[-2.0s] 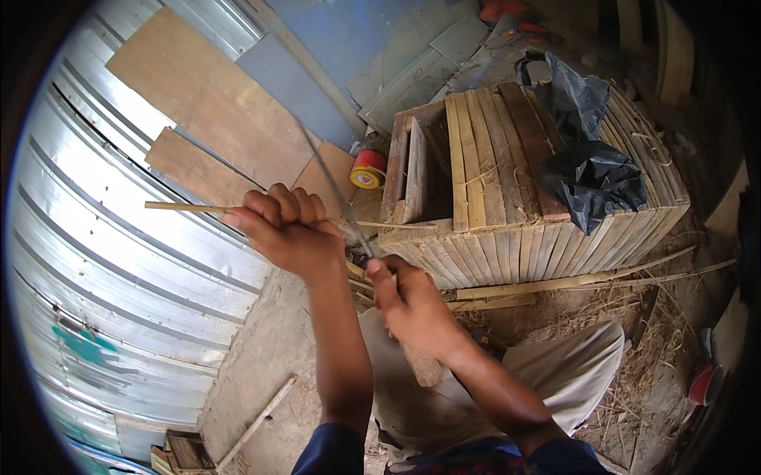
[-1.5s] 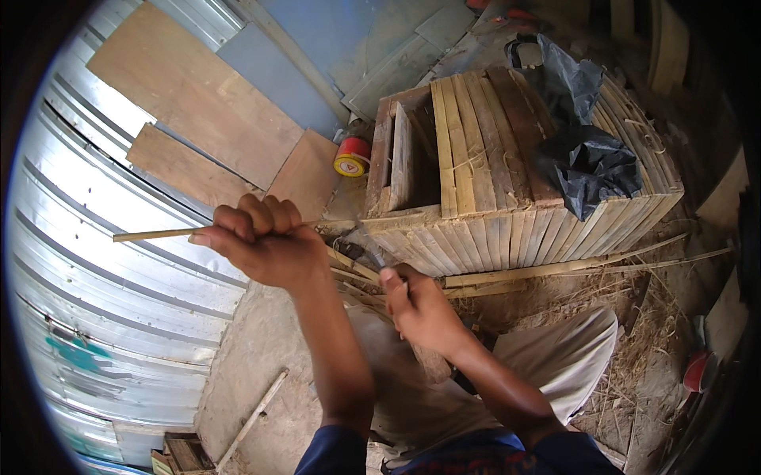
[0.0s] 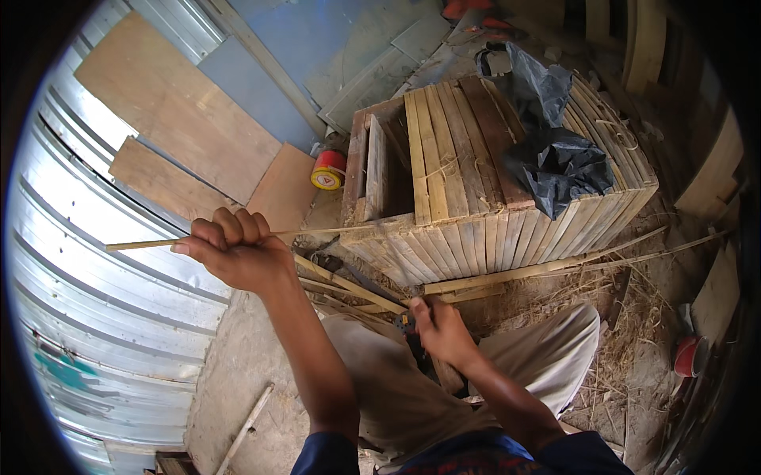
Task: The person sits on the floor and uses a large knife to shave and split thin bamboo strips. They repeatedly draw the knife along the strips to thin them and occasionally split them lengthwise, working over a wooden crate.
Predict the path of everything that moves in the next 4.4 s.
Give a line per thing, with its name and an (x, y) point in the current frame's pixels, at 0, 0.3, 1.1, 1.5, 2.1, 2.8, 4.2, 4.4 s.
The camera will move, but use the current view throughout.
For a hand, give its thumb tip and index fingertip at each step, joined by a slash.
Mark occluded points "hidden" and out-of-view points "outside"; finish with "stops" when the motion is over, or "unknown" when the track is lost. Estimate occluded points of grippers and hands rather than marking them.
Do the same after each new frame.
large knife with wooden handle: (383, 291) (376, 286) (356, 273) (416, 268) (430, 251) (418, 226) (434, 248) (418, 269)
thin bamboo strip: (250, 235) (249, 228) (240, 227) (242, 219) (274, 180) (313, 164) (296, 187) (296, 188)
left hand: (168, 248)/(219, 248) (171, 237)/(221, 239) (166, 232)/(215, 234) (167, 220)/(215, 218) (234, 164)/(258, 146) (282, 129)/(321, 119) (255, 169)/(301, 155) (256, 170)/(300, 155)
right hand: (414, 303)/(418, 313) (406, 294)/(409, 310) (391, 312)/(393, 321) (424, 296)/(421, 309) (436, 286)/(434, 294) (420, 265)/(410, 276) (431, 292)/(424, 307) (428, 295)/(423, 309)

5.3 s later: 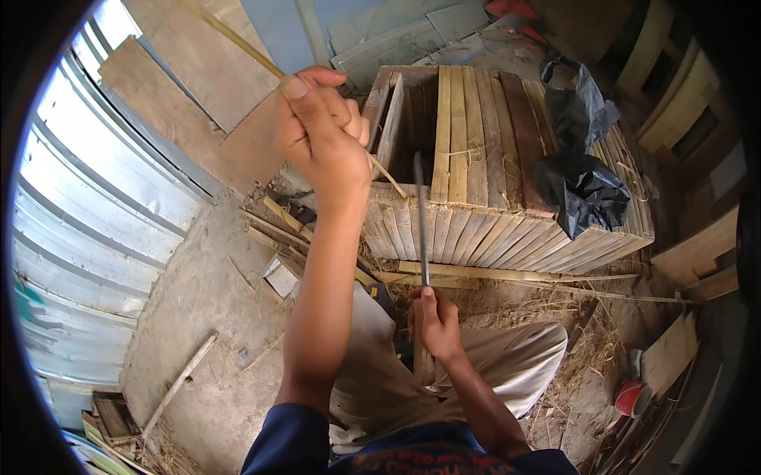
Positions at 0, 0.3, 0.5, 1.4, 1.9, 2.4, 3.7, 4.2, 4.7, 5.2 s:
large knife with wooden handle: (424, 249) (428, 248) (417, 246) (445, 248) (434, 243) (430, 238) (436, 210) (411, 224) (401, 235) (400, 226)
thin bamboo strip: (331, 119) (313, 119) (317, 116) (310, 134) (300, 128) (331, 134) (271, 129) (262, 135) (273, 128) (275, 127)
left hand: (286, 77)/(335, 81) (263, 86)/(313, 90) (261, 81)/(303, 109) (238, 107)/(288, 146) (238, 102)/(286, 143) (246, 106)/(304, 156) (214, 108)/(255, 139) (209, 115)/(250, 144) (221, 102)/(260, 139) (222, 103)/(262, 139)
right hand: (431, 290)/(413, 295) (428, 290)/(413, 298) (427, 284)/(413, 292) (427, 298)/(413, 294) (432, 291)/(415, 288) (426, 280)/(412, 277) (422, 259)/(407, 257) (408, 268)/(407, 260) (408, 273)/(417, 259) (407, 275)/(414, 262)

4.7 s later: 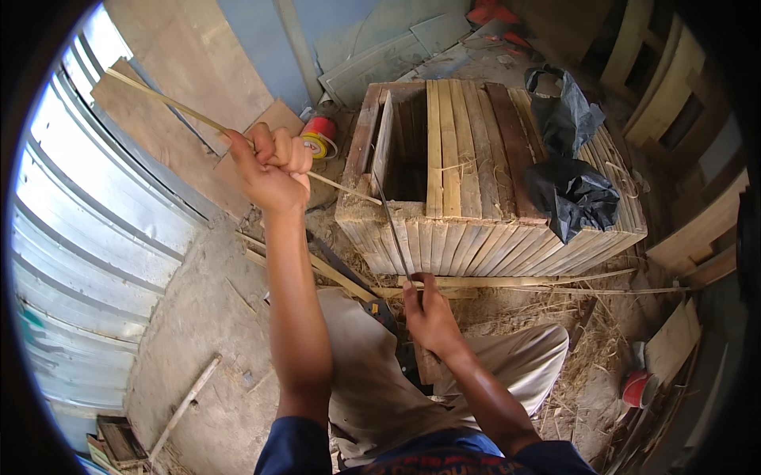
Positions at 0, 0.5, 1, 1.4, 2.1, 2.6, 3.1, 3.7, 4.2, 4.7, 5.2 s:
large knife with wooden handle: (400, 252) (398, 243) (425, 255) (469, 307) (442, 316) (446, 320) (463, 302) (441, 306) (435, 299) (443, 289) (446, 287)
thin bamboo strip: (271, 154) (274, 154) (270, 160) (293, 161) (308, 191) (379, 226) (349, 294) (401, 277) (377, 289) (369, 370) (354, 349)
left hand: (219, 130)/(259, 165) (220, 131)/(261, 166) (240, 144)/(271, 152) (291, 144)/(299, 137) (296, 162)/(313, 159) (376, 222)/(391, 217) (353, 311)/(366, 309) (386, 307)/(393, 316) (368, 319)/(376, 324) (358, 396)/(364, 401) (359, 387)/(362, 385)
right hand: (408, 288)/(416, 274) (408, 290)/(414, 277) (429, 302)/(430, 292) (454, 336)/(465, 316) (455, 332)/(463, 316) (459, 336)/(470, 326) (498, 312)/(511, 297) (489, 330)/(504, 320) (483, 326)/(497, 309) (490, 321)/(494, 306) (495, 324)/(503, 314)

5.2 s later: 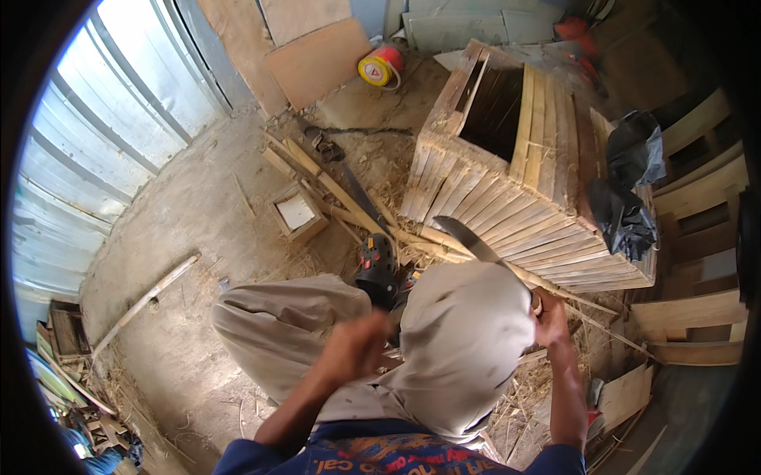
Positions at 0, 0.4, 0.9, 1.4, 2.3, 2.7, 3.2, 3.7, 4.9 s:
large knife with wooden handle: (485, 252) (492, 228) (412, 245) (428, 240) (420, 226) (409, 209) (405, 242) (410, 242) (419, 233)
thin bamboo strip: (389, 283) (380, 262) (434, 228) (422, 274) (403, 243) (447, 216) (438, 229) (436, 230) (413, 247)
left hand: (390, 326)/(394, 325) (372, 287)/(385, 286) (414, 267)/(425, 251) (402, 299)/(413, 279) (393, 271)/(406, 264) (439, 229)/(444, 239) (410, 271)/(416, 266) (419, 255)/(426, 255) (408, 265)/(415, 263)
right hand: (521, 303)/(529, 297) (499, 281)/(505, 277) (464, 266)/(475, 251) (476, 271)/(485, 260) (473, 250)/(476, 251) (484, 229)/(483, 242) (482, 240)/(482, 248) (485, 256)/(485, 257) (492, 258)/(490, 264)

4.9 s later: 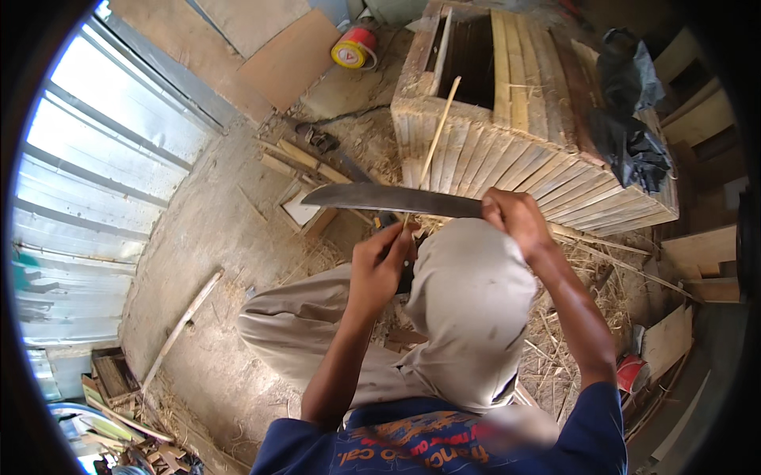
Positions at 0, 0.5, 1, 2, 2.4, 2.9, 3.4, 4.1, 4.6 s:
large knife with wooden handle: (414, 202) (434, 187) (400, 224) (494, 178) (435, 202) (433, 207) (423, 204) (417, 207) (557, 145)
thin bamboo strip: (408, 217) (429, 260) (420, 204) (364, 291) (463, 187) (443, 220) (439, 221) (434, 222) (355, 271)
left hand: (406, 237)/(414, 233) (414, 285)/(418, 277) (409, 238)/(410, 241) (359, 312)/(366, 296) (455, 209)/(463, 188) (432, 251)/(441, 231) (423, 251)/(425, 237) (413, 255)/(418, 226) (345, 306)/(349, 283)
right hand: (495, 213)/(495, 220) (499, 219)/(503, 224) (483, 218)/(484, 220) (529, 221)/(534, 228) (505, 209)/(509, 219) (506, 211)/(510, 220) (497, 215)/(501, 220) (490, 209)/(498, 223) (542, 185)/(534, 193)

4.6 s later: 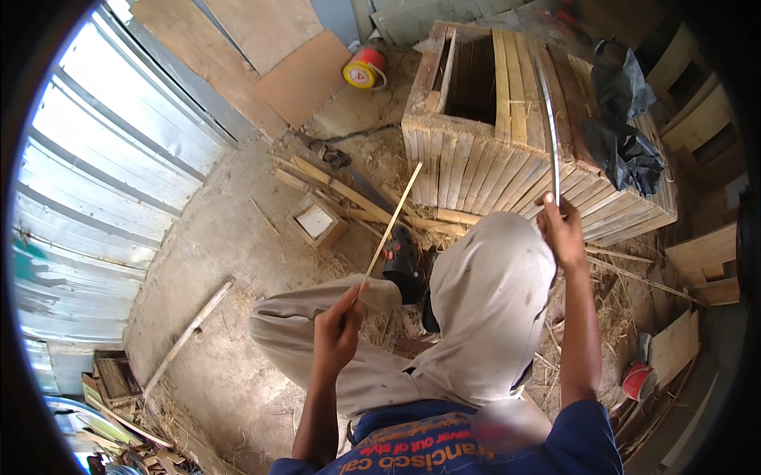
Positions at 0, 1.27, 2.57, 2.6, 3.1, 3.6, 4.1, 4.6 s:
large knife with wooden handle: (554, 154) (538, 190) (378, 104) (379, 104) (386, 113) (396, 133) (415, 125) (443, 155)
thin bamboo strip: (367, 275) (379, 89) (378, 106) (377, 109) (373, 114) (361, 122) (373, 114) (377, 111)
left hand: (357, 309)/(361, 287) (300, 49)/(336, 52) (291, 97)/(358, 111) (289, 103)/(358, 116) (276, 106)/(343, 130) (260, 120)/(328, 127) (275, 113)/(345, 129) (275, 105)/(346, 120)
right hand: (541, 192)/(534, 201) (512, 217)/(502, 226) (428, 186)/(428, 160) (429, 185)/(428, 157) (430, 184)/(429, 164) (431, 201)/(430, 178) (440, 189)/(442, 167) (452, 184)/(455, 172)

